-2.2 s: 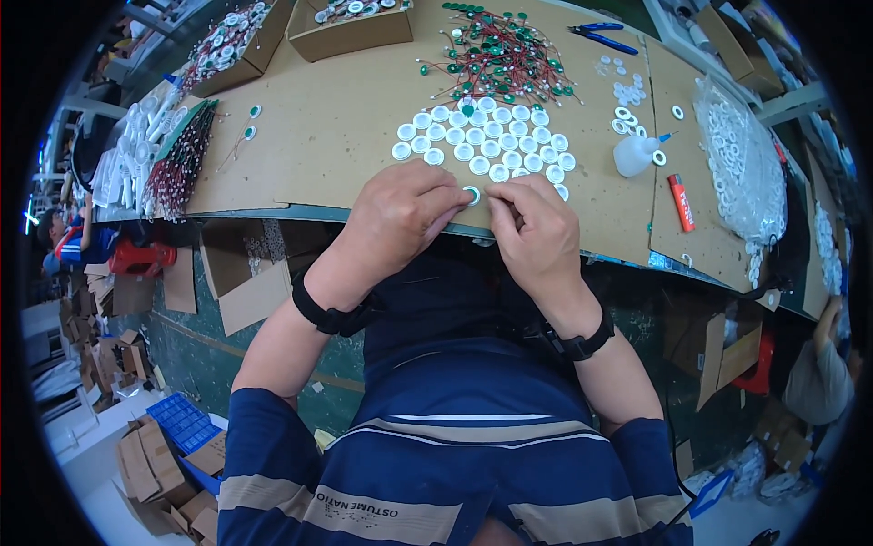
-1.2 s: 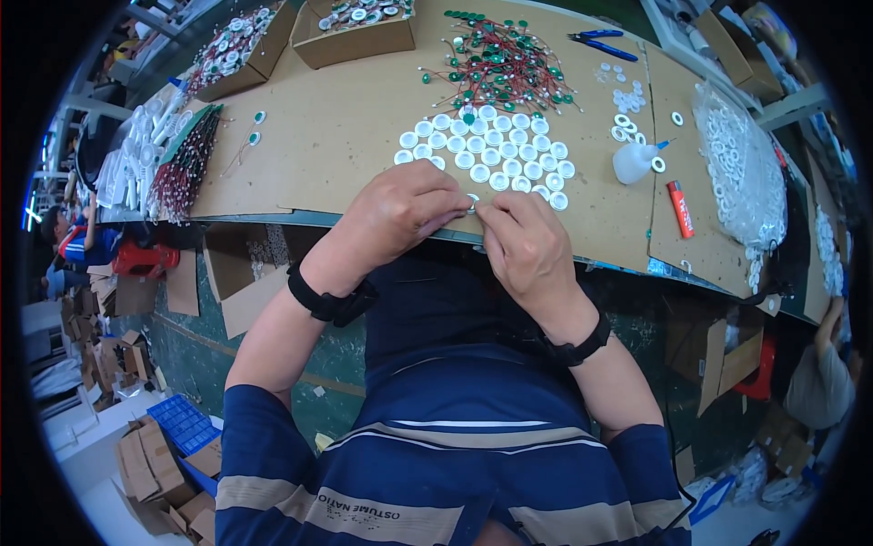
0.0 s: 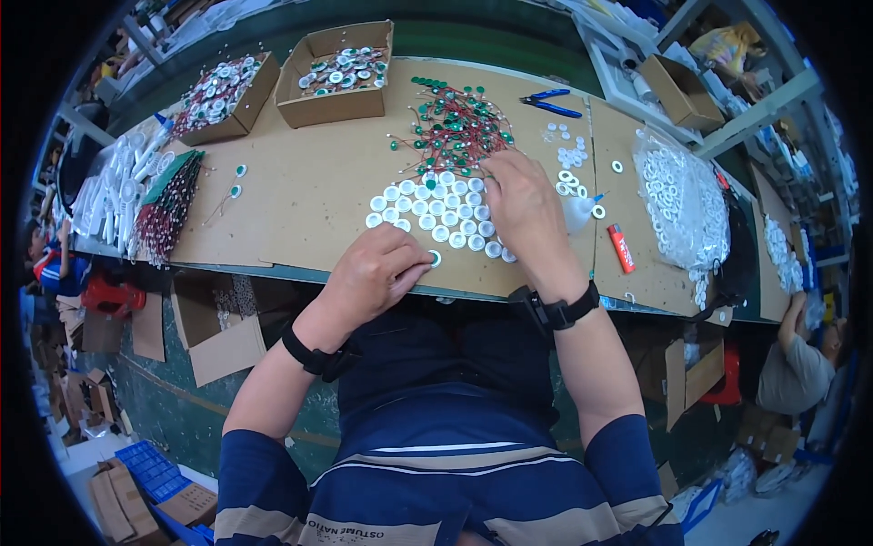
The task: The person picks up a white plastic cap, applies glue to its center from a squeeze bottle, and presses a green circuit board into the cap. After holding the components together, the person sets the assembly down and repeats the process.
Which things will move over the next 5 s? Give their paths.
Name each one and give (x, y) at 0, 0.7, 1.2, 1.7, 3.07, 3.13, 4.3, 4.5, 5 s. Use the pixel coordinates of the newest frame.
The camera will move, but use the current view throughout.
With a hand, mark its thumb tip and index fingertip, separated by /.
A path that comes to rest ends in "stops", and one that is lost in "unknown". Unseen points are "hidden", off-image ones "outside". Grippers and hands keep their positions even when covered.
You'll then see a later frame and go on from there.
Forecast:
glue squeeze bottle with blue nozzle: (577, 213) (577, 213) (574, 210) (536, 236) (504, 254) (503, 254) (505, 257) (506, 257) (564, 225)
right hand: (492, 178)/(490, 167) (513, 216)/(509, 201) (569, 223)/(595, 197) (534, 242)/(534, 217) (501, 255)/(503, 239) (501, 255)/(503, 239) (500, 260)/(504, 244) (501, 262)/(505, 247) (566, 233)/(569, 210)

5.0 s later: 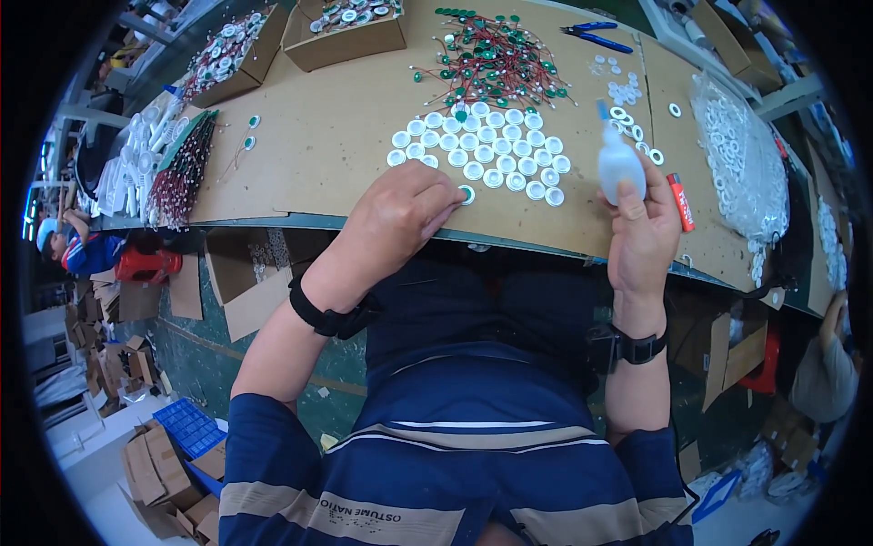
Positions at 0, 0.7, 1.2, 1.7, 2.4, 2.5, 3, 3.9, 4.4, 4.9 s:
glue squeeze bottle with blue nozzle: (619, 167) (622, 172) (632, 185) (633, 185) (633, 182) (637, 183) (597, 173) (631, 145) stops
white cap with green circuit board inside: (465, 194) (461, 191) (356, 171) (268, 159) (246, 162) (248, 161) (240, 163) stops
white plastic cap: (430, 162) (430, 162) (430, 162) (430, 162) (430, 162) (430, 162) (430, 162) (454, 180) (462, 183) (462, 183)
green circuit board with red wire: (461, 116) (461, 116) (461, 116) (461, 116) (461, 116) (461, 116) (461, 116) (461, 116) (453, 104) (446, 94)
left hand: (452, 206)/(452, 199) (440, 205)/(451, 197) (348, 187)/(347, 181) (266, 168)/(263, 163) (241, 167)/(242, 163) (239, 164)/(241, 160) (320, 176)/(321, 168) (448, 197)/(455, 172) (459, 121)/(480, 106) (461, 108)/(465, 97)
right hand: (622, 177)/(625, 152) (604, 179)/(622, 159) (618, 192)/(636, 174) (621, 192)/(638, 174) (620, 187)/(636, 170) (624, 189)/(641, 172) (592, 180)/(610, 162) (552, 180)/(560, 157) (531, 194)/(530, 180) (531, 194)/(530, 180)

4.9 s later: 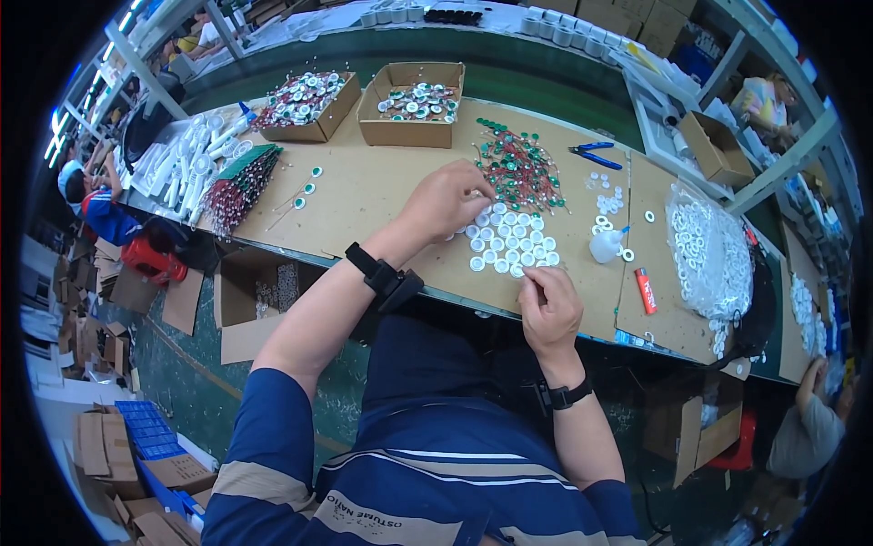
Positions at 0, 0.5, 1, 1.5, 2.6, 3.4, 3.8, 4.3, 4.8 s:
green circuit board with red wire: (476, 194) (437, 139) (476, 284) (484, 301) (495, 302) (489, 292) (483, 281) stops
left hand: (484, 206)/(488, 198) (434, 140)/(438, 135) (471, 283)/(472, 283) (475, 302)/(476, 303) (467, 280)/(476, 268) (466, 286)/(479, 264) (462, 286)/(469, 274) (468, 282)/(471, 271) (468, 281)/(470, 274)
right hand: (527, 280)/(528, 269) (531, 279)/(531, 269) (500, 296)/(501, 279) (489, 308)/(489, 293) (498, 308)/(501, 293) (492, 300)/(492, 285) (488, 290)/(489, 275) stops

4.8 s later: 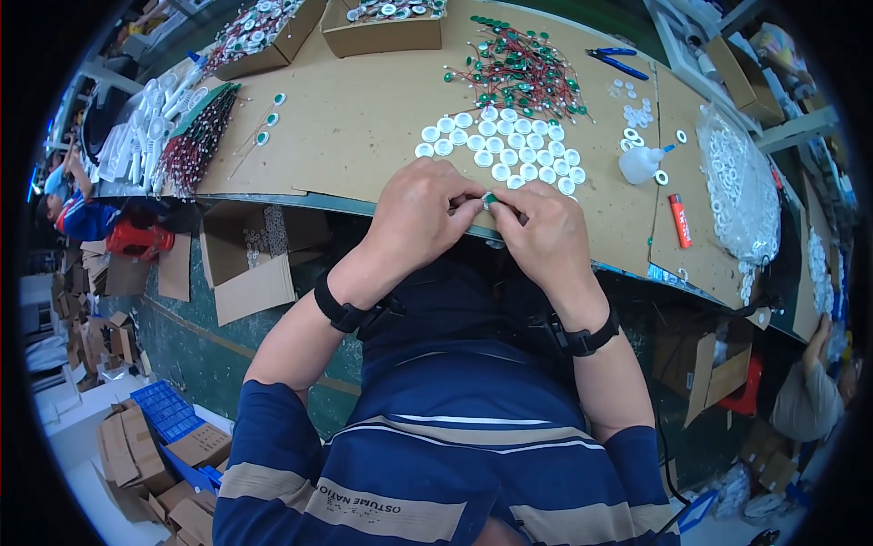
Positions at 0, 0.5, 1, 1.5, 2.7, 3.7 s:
right hand: (497, 206)/(497, 194) (498, 207)/(497, 195) (499, 206)/(497, 194) (499, 208)/(498, 201) (507, 209)/(504, 197) (621, 168)/(645, 152)

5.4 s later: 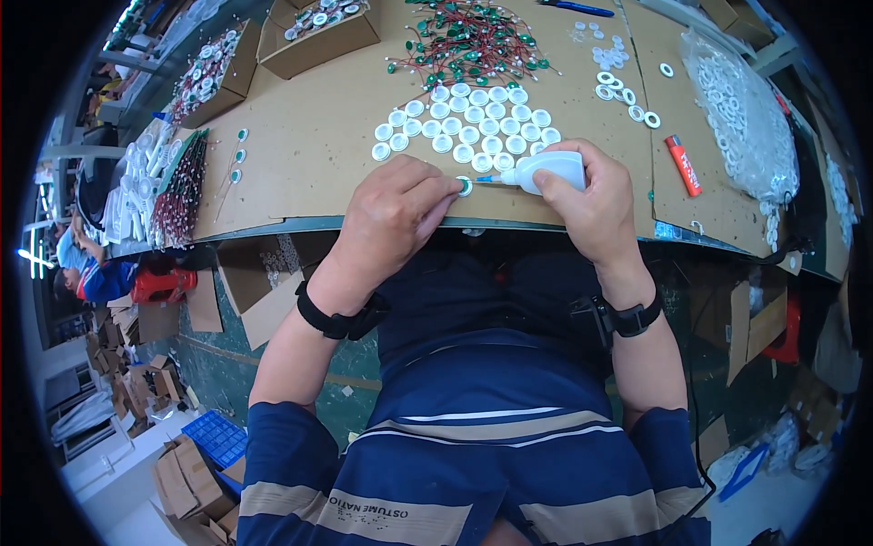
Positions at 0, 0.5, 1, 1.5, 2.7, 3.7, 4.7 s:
glue squeeze bottle with blue nozzle: (550, 172) (550, 172) (551, 178) (552, 178) (628, 139) (614, 143) (622, 147)
white plastic cap: hidden (463, 186) (464, 182) (465, 183) (466, 185) (453, 185) (242, 187)
green circuit board with red wire: hidden (463, 186) (464, 182) (465, 183) (466, 185) (453, 185) (242, 187)
right hand: (538, 175)/(545, 158) (539, 176)/(546, 158) (542, 182)/(545, 161) (541, 181)/(545, 162) (616, 144)/(619, 118) (598, 147)/(616, 130) (613, 154)/(628, 140)

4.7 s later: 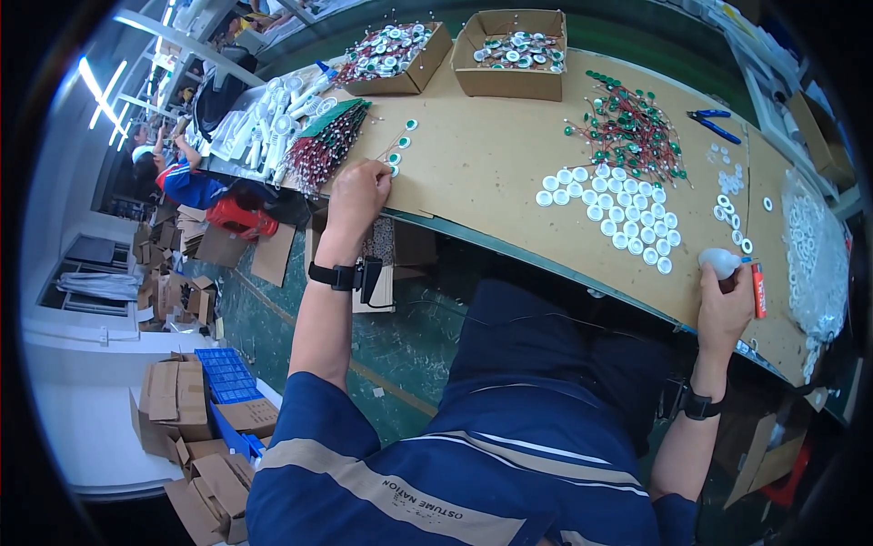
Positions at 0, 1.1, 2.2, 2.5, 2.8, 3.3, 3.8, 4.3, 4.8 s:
green circuit board with red wire: (569, 131) (569, 131) (553, 127) (549, 126) (535, 98) (512, 115) (516, 144) (527, 156) (536, 153)
left hand: (385, 175)/(383, 171) (462, 186)/(463, 179) (534, 122)/(533, 111) (530, 128)/(532, 124) (522, 121)/(527, 112) (516, 126)/(522, 121) (513, 141)/(525, 135) (524, 157)/(528, 150) (536, 159)/(541, 150)
right hand: (709, 265)/(723, 257) (706, 251)/(724, 245) (714, 288)/(740, 264) (697, 289)/(717, 263) (691, 292)/(709, 267) (683, 293)/(698, 268) (660, 288)/(669, 261) (592, 183)/(589, 170) (591, 158)/(586, 148)

